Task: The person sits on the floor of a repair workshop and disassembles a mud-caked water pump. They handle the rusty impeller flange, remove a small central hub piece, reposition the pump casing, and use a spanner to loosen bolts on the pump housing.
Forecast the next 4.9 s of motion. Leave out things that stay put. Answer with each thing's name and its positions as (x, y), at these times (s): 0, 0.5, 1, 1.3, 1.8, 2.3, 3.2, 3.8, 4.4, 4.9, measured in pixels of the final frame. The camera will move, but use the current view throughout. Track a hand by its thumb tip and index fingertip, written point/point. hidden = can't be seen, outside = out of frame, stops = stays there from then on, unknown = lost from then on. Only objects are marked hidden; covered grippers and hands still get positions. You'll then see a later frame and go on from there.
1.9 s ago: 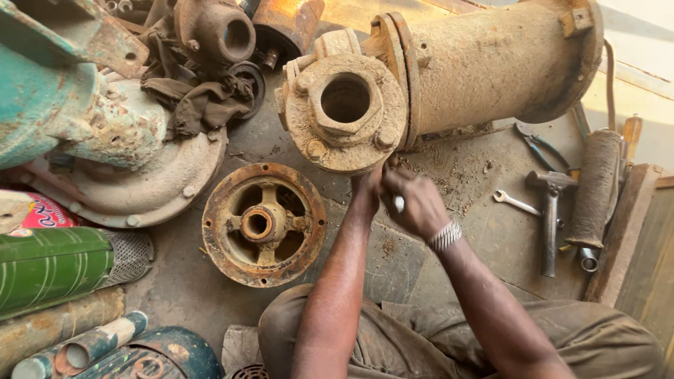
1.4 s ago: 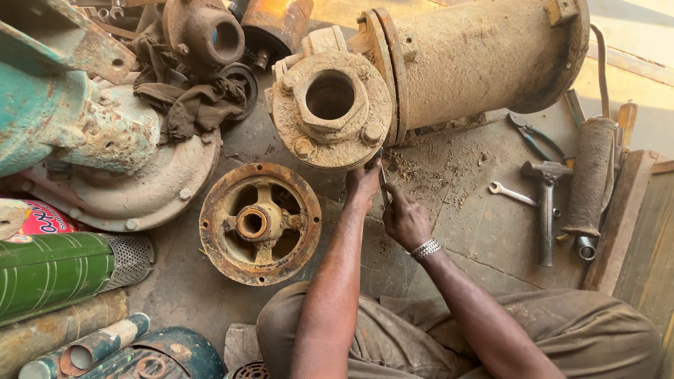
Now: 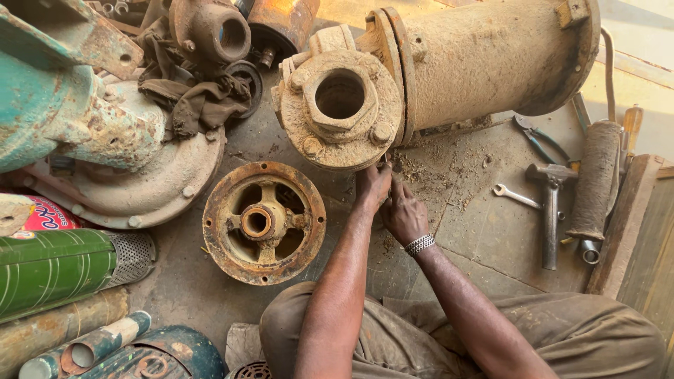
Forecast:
silver combination spanner: (388, 181) (386, 191) (421, 178) (401, 160) (382, 181) (381, 184) (381, 172) (380, 163) (389, 185) (378, 175)
left hand: (390, 163)/(383, 153) (374, 144)/(386, 149) (393, 153)/(395, 169) (386, 149)/(392, 163) (377, 153)/(359, 144) (380, 158)/(365, 150) (370, 143)/(372, 137) (369, 143)/(372, 141) (371, 155)/(367, 150) (382, 164)/(360, 151)
right hand: (391, 201)/(396, 175) (391, 182)/(381, 185) (405, 184)/(409, 178) (407, 170)/(411, 171) (381, 202)/(387, 187) (380, 188)/(387, 186) (382, 162)/(391, 151) (374, 160)/(383, 155) (385, 187)/(385, 174) (380, 193)/(385, 187)

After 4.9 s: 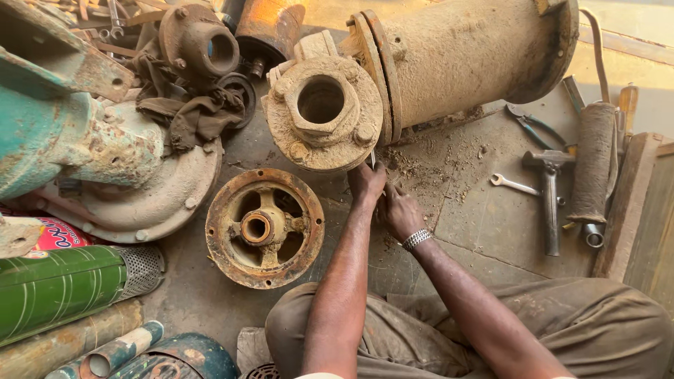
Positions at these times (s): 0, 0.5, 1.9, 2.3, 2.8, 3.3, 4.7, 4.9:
left hand: (380, 162)/(357, 151) (385, 159)/(364, 150) (383, 158)/(370, 150) (383, 153)/(377, 146) (364, 145)/(369, 143) (372, 154)/(359, 153) (374, 148)/(368, 148) (379, 152)/(366, 144)
right hand: (379, 191)/(384, 184) (374, 194)/(381, 178) (382, 195)/(386, 181) (377, 202)/(385, 187) (360, 149)/(374, 150) (386, 200)/(389, 176) (394, 192)/(394, 188) (392, 199)/(391, 185)

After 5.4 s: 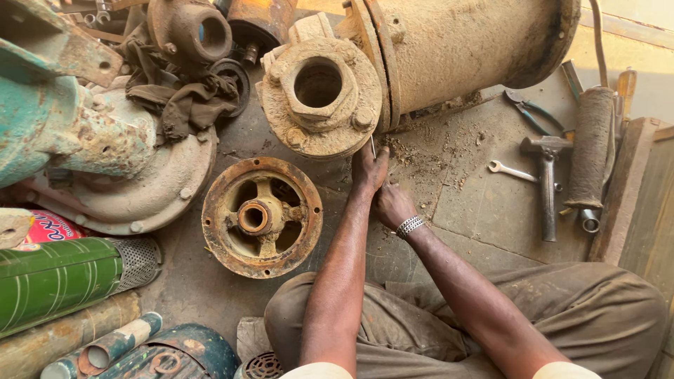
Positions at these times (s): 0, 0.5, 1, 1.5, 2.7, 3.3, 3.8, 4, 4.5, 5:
silver combination spanner: (375, 160) (374, 161) (373, 162) (372, 163) (375, 143) (375, 151) (374, 157) (374, 157) (372, 155) (371, 153)
left hand: (389, 146)/(368, 128) (363, 131)/(365, 127) (364, 126)/(372, 134) (378, 136)/(367, 127) (365, 127)/(367, 124) (356, 125)/(372, 125) (377, 144)/(367, 132) (382, 145)/(369, 131) (361, 125)/(367, 130) (359, 131)/(370, 134)
right hand: (376, 186)/(378, 169) (381, 135)/(389, 133) (376, 150)/(378, 147) (377, 189)/(382, 158) (369, 141)/(382, 132) (355, 154)/(369, 152) (370, 194)/(387, 163) (366, 192)/(385, 164) (358, 128)/(371, 130) (354, 160)/(363, 154)

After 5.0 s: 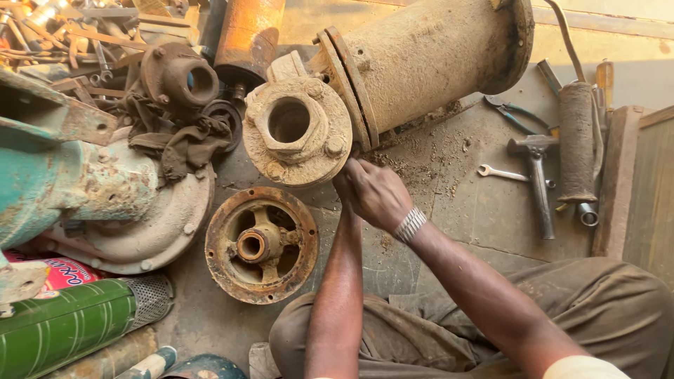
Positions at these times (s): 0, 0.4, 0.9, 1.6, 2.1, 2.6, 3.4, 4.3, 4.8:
silver combination spanner: (363, 170) (362, 169) (367, 172) (369, 177) (368, 175) (368, 120) (370, 203) (359, 169) (369, 198)
left hand: (348, 151)/(360, 153) (367, 160)/(362, 154) (372, 156)/(362, 152) (350, 149)/(349, 151) (362, 154)/(358, 146) (350, 147)/(344, 141) (359, 148)/(355, 142) (351, 149)/(356, 149) (361, 150)/(355, 143)
right hand: (344, 181)/(353, 174) (374, 211)/(378, 180) (382, 206)/(380, 178) (378, 193)/(375, 184) (371, 209)/(379, 174) (368, 124)/(370, 114) (368, 212)/(375, 184) (359, 186)/(367, 187) (369, 203)/(371, 190)

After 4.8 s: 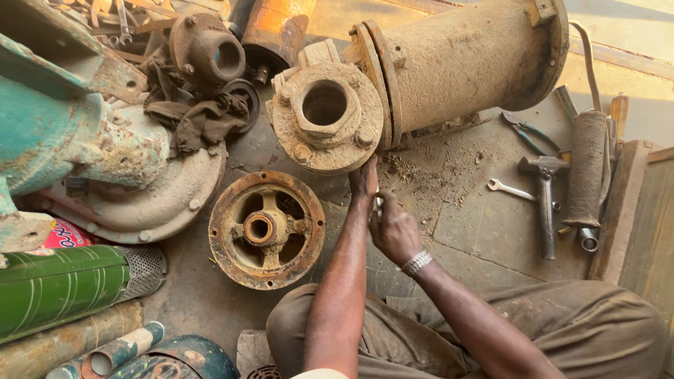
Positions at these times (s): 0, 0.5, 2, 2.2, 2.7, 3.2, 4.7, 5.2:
silver combination spanner: (378, 198) (375, 171) hidden (378, 168) (376, 182) (375, 172) (368, 165) (364, 143)
left hand: (374, 150)/(367, 142) (368, 146)/(367, 149) (367, 147)/(367, 141) (363, 147)/(367, 144) (362, 152)/(357, 151) (382, 164)/(370, 152) (364, 139)/(371, 141) (336, 161)/(335, 149)
right hand: (378, 202)/(381, 190) (371, 186)/(378, 183) (371, 145)/(381, 139) (373, 163)/(378, 162) (381, 211)/(384, 187) (383, 205)/(386, 176) (366, 163)/(369, 163) (360, 141)/(366, 136)

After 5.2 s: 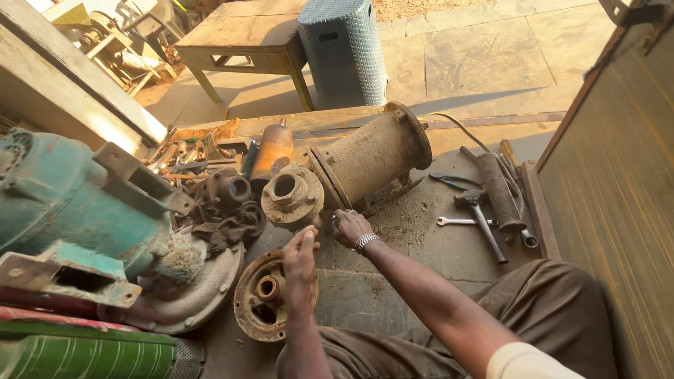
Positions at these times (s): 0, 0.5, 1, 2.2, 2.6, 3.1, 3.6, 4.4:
silver combination spanner: (335, 220) (334, 223) (361, 256) hidden (347, 237) (357, 243) (355, 241) (341, 223)
left hand: (314, 233)/(315, 228) (316, 226)/(329, 228) (358, 238)/(348, 228) (350, 223)/(350, 221) (350, 227)/(354, 228) (355, 231)/(351, 227) (358, 230)/(352, 222) (338, 222)/(346, 217)
right hand: (330, 219)/(336, 216) (329, 226)/(332, 223) (365, 268)/(363, 255) (336, 224)/(347, 228) (347, 241)/(348, 234) (364, 263)/(364, 256) (360, 266)/(361, 254) (335, 223)/(342, 221)

